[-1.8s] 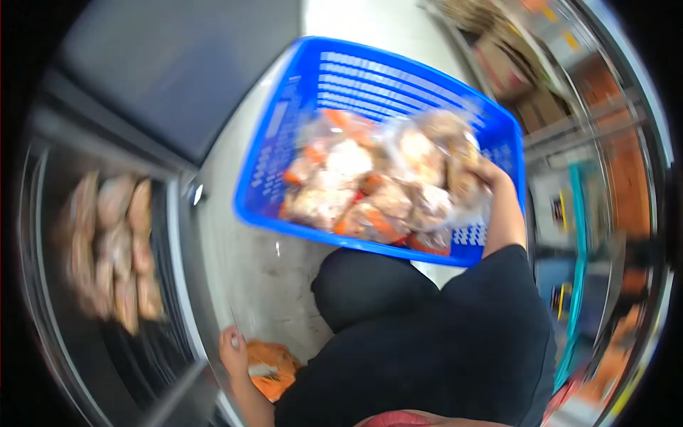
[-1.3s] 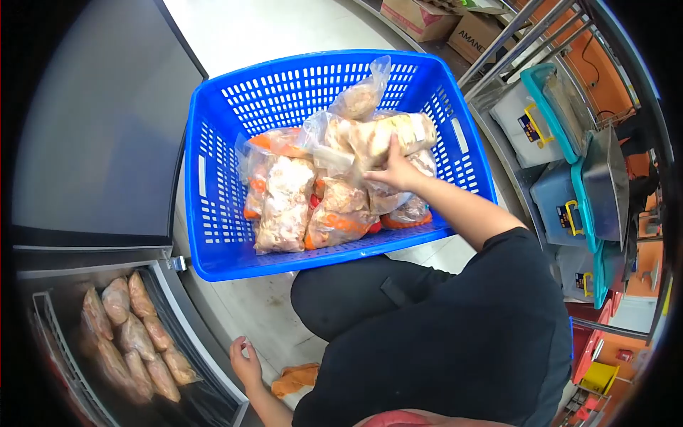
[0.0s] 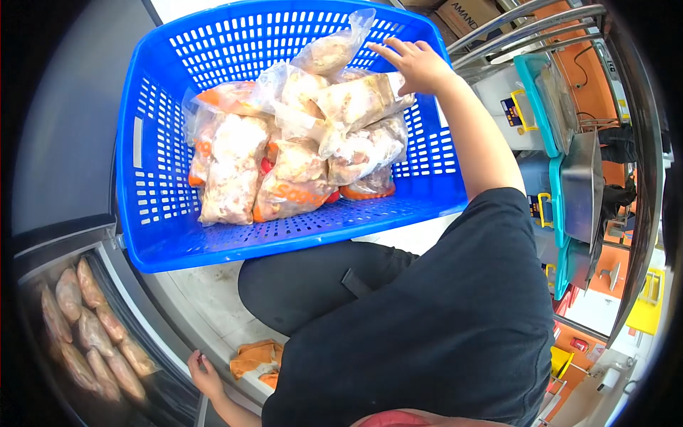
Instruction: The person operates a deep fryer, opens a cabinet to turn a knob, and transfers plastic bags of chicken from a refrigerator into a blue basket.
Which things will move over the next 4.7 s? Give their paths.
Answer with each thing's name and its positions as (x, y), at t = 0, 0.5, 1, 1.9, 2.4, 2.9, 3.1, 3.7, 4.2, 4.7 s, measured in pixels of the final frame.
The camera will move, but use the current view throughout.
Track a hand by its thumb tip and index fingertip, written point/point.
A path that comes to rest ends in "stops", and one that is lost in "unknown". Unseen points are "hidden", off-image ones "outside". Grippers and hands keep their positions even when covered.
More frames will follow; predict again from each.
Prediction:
clear bag of yellowish chicken: (360, 101) (333, 103) (311, 102) (233, 183) (220, 195) (211, 203) (203, 193) hidden outside (116, 426)
left hand: (203, 358)/(197, 353) (204, 357)/(198, 353) (194, 330)/(190, 324) (198, 324)/(195, 320) (209, 331)/(206, 329) (205, 334)/(203, 331) (193, 337)/(191, 333) (164, 377)/(109, 360) outside/(152, 425) outside/(120, 412)
right hand: (407, 88)/(373, 46) (371, 119)/(349, 79) (351, 123)/(337, 78) (261, 188)/(207, 178) (257, 181)/(202, 184) (237, 181)/(211, 200) (230, 178)/(212, 193) unknown

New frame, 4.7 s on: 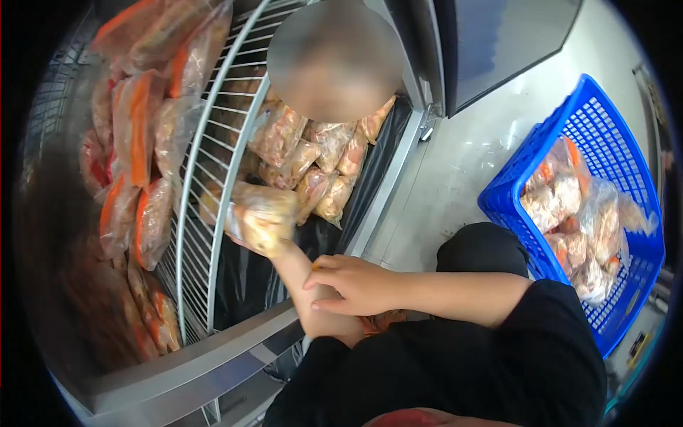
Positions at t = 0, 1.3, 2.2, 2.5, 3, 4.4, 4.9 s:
clear bag of yellowish chicken: (254, 215) (230, 96) (226, 96) (232, 98) stops
left hand: (241, 231)/(248, 200) (199, 119)/(204, 116) (224, 160)/(225, 158) (231, 149)/(231, 148) (230, 158)/(229, 158) (233, 163)/(238, 161) (250, 209)/(259, 202)
right hand: (321, 306)/(313, 286) (352, 248)/(340, 228) (354, 260)/(343, 241) (348, 267)/(337, 248) (351, 265)/(338, 246) (347, 262)/(334, 245) (351, 264)/(341, 246)

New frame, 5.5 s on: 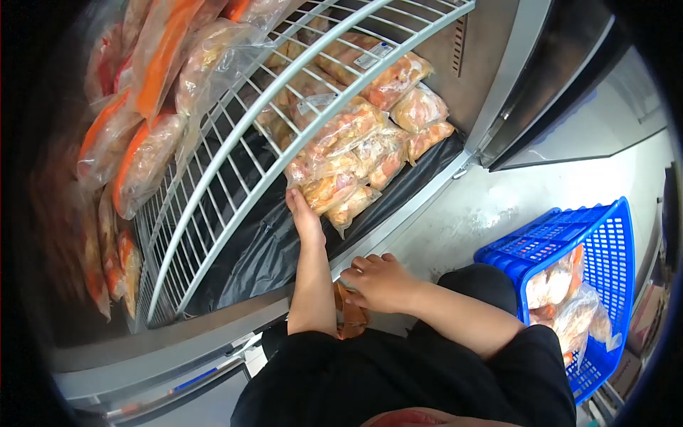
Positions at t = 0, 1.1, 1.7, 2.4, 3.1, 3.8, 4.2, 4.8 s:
orange Sagala bag of chicken: (576, 317) (576, 317) (576, 317) (571, 319) (525, 409) (503, 345) (513, 356) (523, 359)
blue plastic basket: (563, 294) (571, 314) (572, 327) (580, 325) (576, 368) stops
left hand: (291, 191)/(290, 186) (369, 254)/(369, 245) (553, 311)/(562, 301) (553, 310)/(552, 305) (456, 415)/(526, 375) (416, 417)/(470, 361) (408, 417)/(482, 377) outside/(494, 372)
right hand: (353, 301)/(350, 279) (527, 399)/(535, 404) (564, 400)/(573, 392) (596, 297)/(593, 301) unknown

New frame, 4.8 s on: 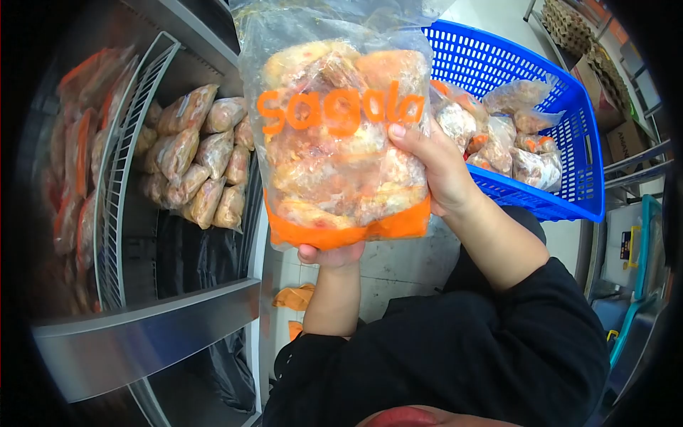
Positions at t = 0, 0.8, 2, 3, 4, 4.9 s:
orange Sagala bag of chicken: (344, 139) (394, 126) (401, 127) (374, 164) (347, 118) (313, 175)
clear labeled bag of chicken: (518, 95) (518, 95) (518, 95) (518, 95) (525, 95) (486, 121)
left hand: (299, 251)/(298, 161) (318, 201)/(304, 138) (385, 181)/(342, 143) (356, 188)/(360, 161) (326, 129)/(328, 121) (296, 195)/(308, 174)
right hand: (395, 126)/(375, 101) (449, 115)/(436, 88) (426, 128)/(421, 110) (400, 151)/(392, 129) (550, 97)/(556, 85) (542, 113)/(536, 108)

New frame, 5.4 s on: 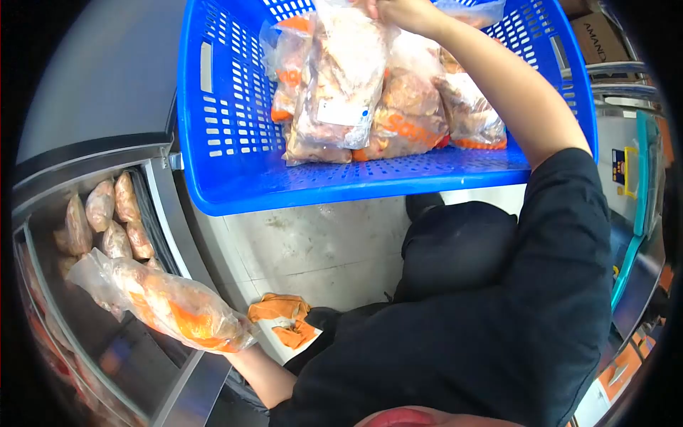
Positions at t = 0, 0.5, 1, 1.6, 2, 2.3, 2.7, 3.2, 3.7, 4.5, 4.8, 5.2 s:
orange Sagala bag of chicken: (176, 304) (186, 287) (185, 290) (181, 314) stops
clear labeled bag of chicken: (341, 80) (336, 102) (346, 72) (66, 324) outside (179, 417) (162, 376) (181, 336) (87, 279) (66, 226) (62, 230) (63, 232)
left hand: (163, 322)/(155, 285) (169, 300)/(160, 263) (186, 324)/(187, 299) (174, 331)/(175, 319) (159, 332)/(161, 332) (146, 328)/(140, 330) (245, 407)/(179, 358) (190, 410)/(175, 356) (68, 328)/(66, 294) (70, 229)/(50, 235) (66, 234)/(47, 239) (97, 255)/(68, 258)
right hand: (377, 9)/(366, 10) (366, 26)/(354, 28) (368, 9)/(360, 15) unknown

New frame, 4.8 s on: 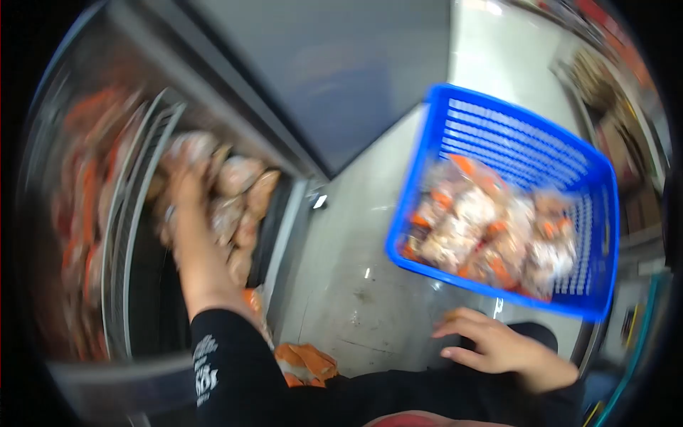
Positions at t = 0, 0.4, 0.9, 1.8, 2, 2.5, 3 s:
clear labeled bag of pale chicken: (550, 264) (550, 264) (550, 264) (565, 241) (564, 220) (417, 264) (261, 323)
left hand: (206, 162)/(183, 143) (254, 212)/(228, 185) (444, 229)/(438, 202) (432, 225)/(429, 216) (430, 225)/(428, 217) (355, 338)/(381, 226) (251, 346)/(274, 303)
right hand: (445, 357)/(439, 336) (476, 386)/(468, 366) (577, 236)/(575, 229) (585, 212)/(585, 209) (578, 212)/(582, 214) (543, 131)/(546, 108) (323, 364)/(304, 298)

